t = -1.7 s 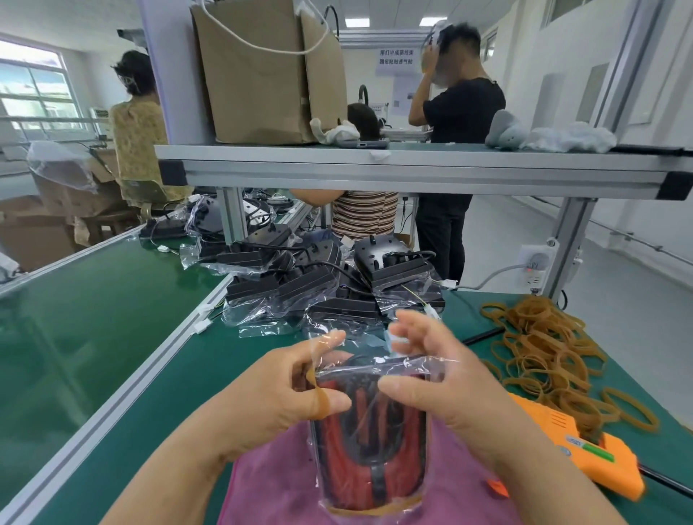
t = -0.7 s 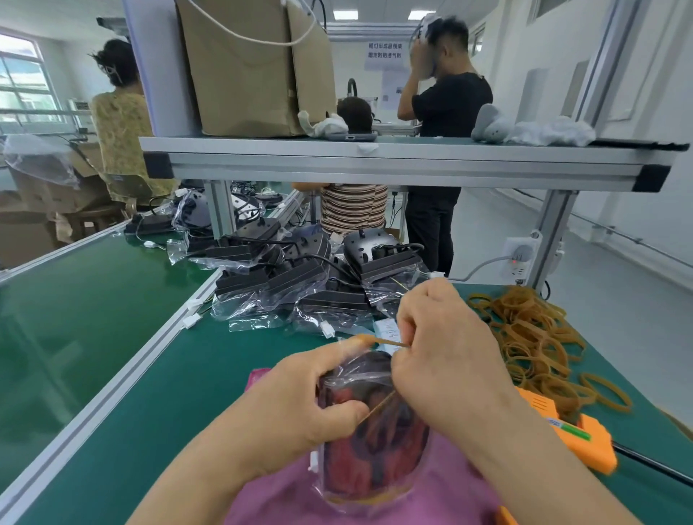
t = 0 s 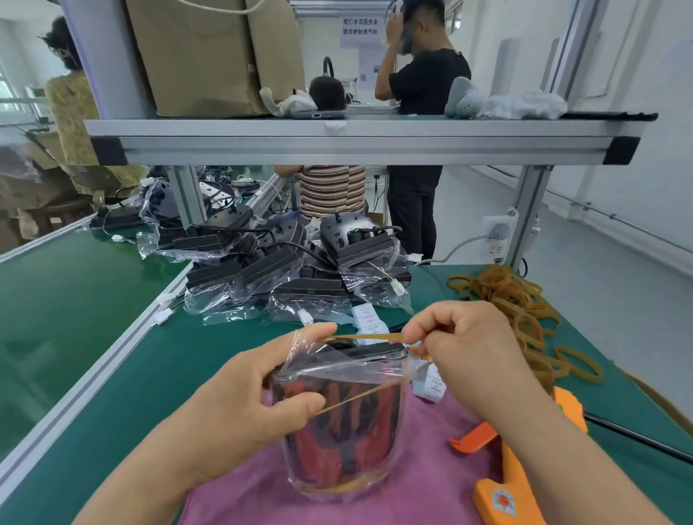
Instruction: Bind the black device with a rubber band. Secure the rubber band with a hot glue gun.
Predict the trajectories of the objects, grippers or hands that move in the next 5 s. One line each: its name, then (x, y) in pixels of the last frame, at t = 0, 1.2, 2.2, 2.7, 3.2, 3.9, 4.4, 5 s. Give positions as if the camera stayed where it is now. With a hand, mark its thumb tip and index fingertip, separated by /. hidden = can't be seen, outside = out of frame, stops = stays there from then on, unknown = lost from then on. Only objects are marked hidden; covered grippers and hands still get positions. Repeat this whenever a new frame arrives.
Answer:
black and red tail light in plastic wrap: (342, 420) (328, 416) (332, 423) stops
tan rubber band: (363, 370) (341, 401) (338, 418) (317, 435) stops
orange hot glue gun: (531, 433) (531, 433) (511, 404) (516, 409) hidden hidden hidden hidden
strip of white labels on blue backing: (395, 346) (395, 346) (395, 346) (396, 380) (391, 362) (388, 350) stops
left hand: (318, 401)/(337, 326) (284, 420)/(288, 350) (316, 509)/(331, 446) (244, 402)/(262, 417) unknown
right hand: (434, 347)/(404, 348) (367, 379)/(353, 385) (504, 406)/(549, 428) (497, 434)/(520, 446) unknown

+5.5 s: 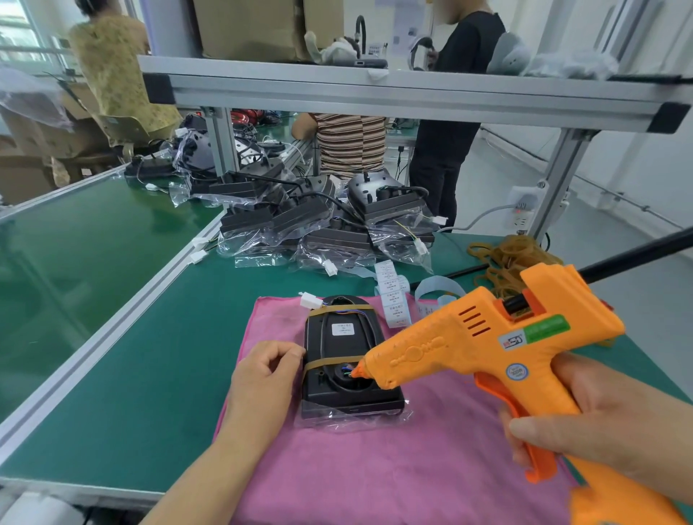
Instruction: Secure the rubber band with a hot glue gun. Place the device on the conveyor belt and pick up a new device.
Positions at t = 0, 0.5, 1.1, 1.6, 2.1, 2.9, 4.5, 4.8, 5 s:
black and red tail light in plastic wrap: (349, 362) (349, 362) (349, 362) (349, 362) (349, 362) (351, 363) hidden hidden outside
tan rubber band: (336, 360) (336, 360) (336, 360) (336, 360) (336, 360) (356, 360) hidden hidden outside

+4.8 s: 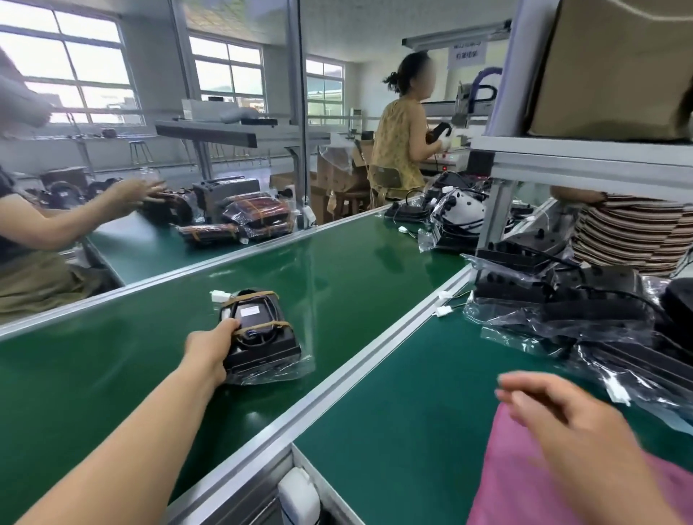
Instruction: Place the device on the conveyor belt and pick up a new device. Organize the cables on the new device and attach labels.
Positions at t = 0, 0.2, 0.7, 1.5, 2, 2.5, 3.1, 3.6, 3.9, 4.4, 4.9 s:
black and red tail light in plastic wrap: hidden (263, 335) (236, 346) (240, 352) (243, 338) hidden hidden hidden hidden hidden hidden
tan rubber band: hidden (267, 327) (240, 341) (247, 343) (249, 346) hidden hidden hidden hidden hidden hidden
black tail light with cable: (520, 263) (520, 263) (520, 263) (520, 263) (520, 263) (527, 250) (525, 244) (544, 342) (612, 439) outside outside

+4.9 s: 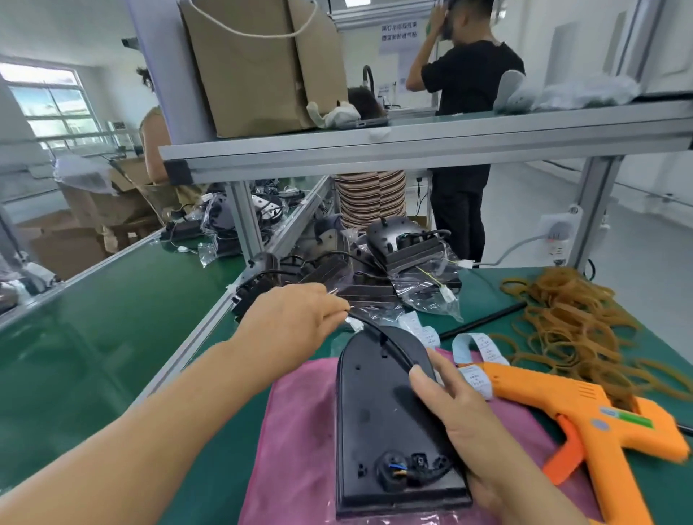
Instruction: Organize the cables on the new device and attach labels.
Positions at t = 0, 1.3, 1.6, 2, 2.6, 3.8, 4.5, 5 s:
black tail light with cable: (395, 422) (382, 417) (387, 423) (390, 429) (392, 449) (390, 459) (396, 455) (374, 457)
left hand: (350, 305)/(345, 307) outside (388, 493)/(389, 481) (423, 513)/(417, 500) (393, 397)/(403, 403) (403, 408)/(386, 423) (405, 390)/(398, 358) (392, 386)/(397, 397)
right hand: (406, 378)/(405, 343) (389, 366)/(399, 358) (396, 374)/(405, 363) (431, 405)/(412, 396) (447, 463)/(441, 487) (427, 440)/(427, 411) (409, 411)/(397, 401) (499, 346)/(491, 343)

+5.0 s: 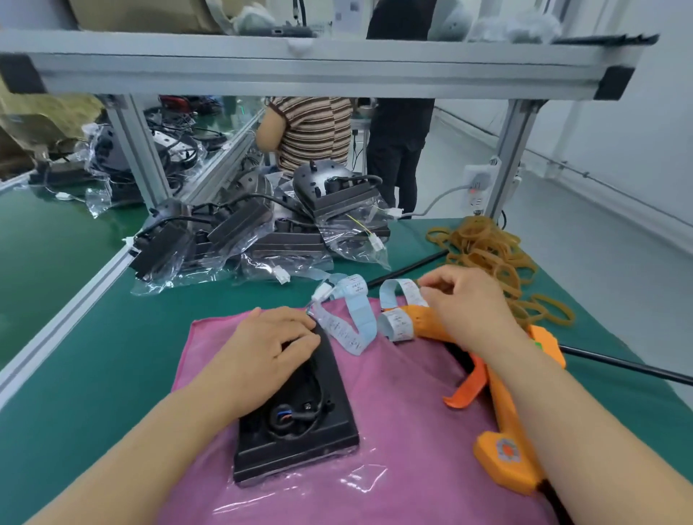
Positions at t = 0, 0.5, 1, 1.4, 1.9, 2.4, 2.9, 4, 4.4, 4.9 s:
strip of white labels on blue backing: (370, 310) (384, 313) (399, 293) (407, 275) (412, 265) (415, 272) (408, 295) (353, 323) (371, 299) (371, 299)
small white label: hidden hidden hidden hidden hidden hidden (418, 246) (314, 291) (297, 270) (282, 346)
left hand: (316, 334)/(322, 345) (367, 301)/(367, 296) (371, 277)/(381, 284) (409, 225)/(416, 248) (407, 255)/(417, 260) (402, 269)/(410, 277) (408, 246)/(405, 235) (321, 272)/(327, 239) (294, 273)/(292, 291) (286, 336)/(270, 347)
right hand: (422, 288)/(415, 286) (426, 276)/(417, 284) (418, 239)/(422, 226) (413, 221)/(422, 212) (441, 198)/(448, 199) (407, 239)/(401, 244) (411, 234)/(410, 242) (321, 283)/(311, 262) (298, 278)/(299, 265) (311, 347)/(309, 333)

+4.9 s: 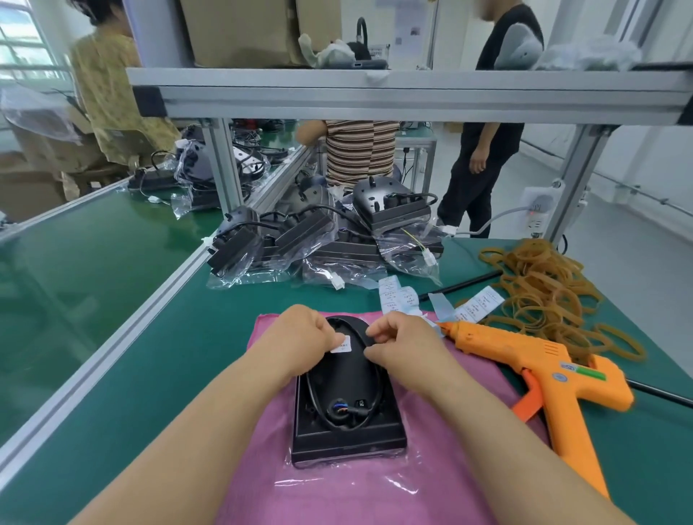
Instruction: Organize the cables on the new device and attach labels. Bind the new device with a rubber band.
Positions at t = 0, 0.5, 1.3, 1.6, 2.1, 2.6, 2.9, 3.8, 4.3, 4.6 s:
black tail light with cable: (346, 392) (346, 392) (346, 395) (347, 391) (349, 394) (349, 394) (347, 389) (344, 384) (357, 343) (364, 348)
small white label: (341, 344) (346, 349) (341, 350) (341, 351) (341, 350) (341, 350) (341, 350) (339, 349) (355, 328) (359, 331)
tan rubber band: hidden hidden hidden hidden (526, 274) (356, 326) (266, 324) (269, 330) (303, 291) (333, 290)
left hand: (343, 337)/(329, 344) (342, 341)/(324, 345) (335, 336)/(314, 337) (335, 335)/(314, 337) (333, 309)/(309, 304) (367, 282)/(364, 303) (266, 295)/(281, 306) (291, 307)/(302, 321) (332, 310)/(319, 254) (360, 308)/(350, 244)
right hand: (365, 350)/(365, 336) (360, 347)/(367, 337) (492, 270)/(491, 287) (515, 312)/(522, 319) (543, 281)/(533, 261) (359, 310)/(359, 301) (362, 332)/(399, 349) (360, 336)/(351, 316) (344, 314)/(351, 260) (340, 316)/(347, 255)

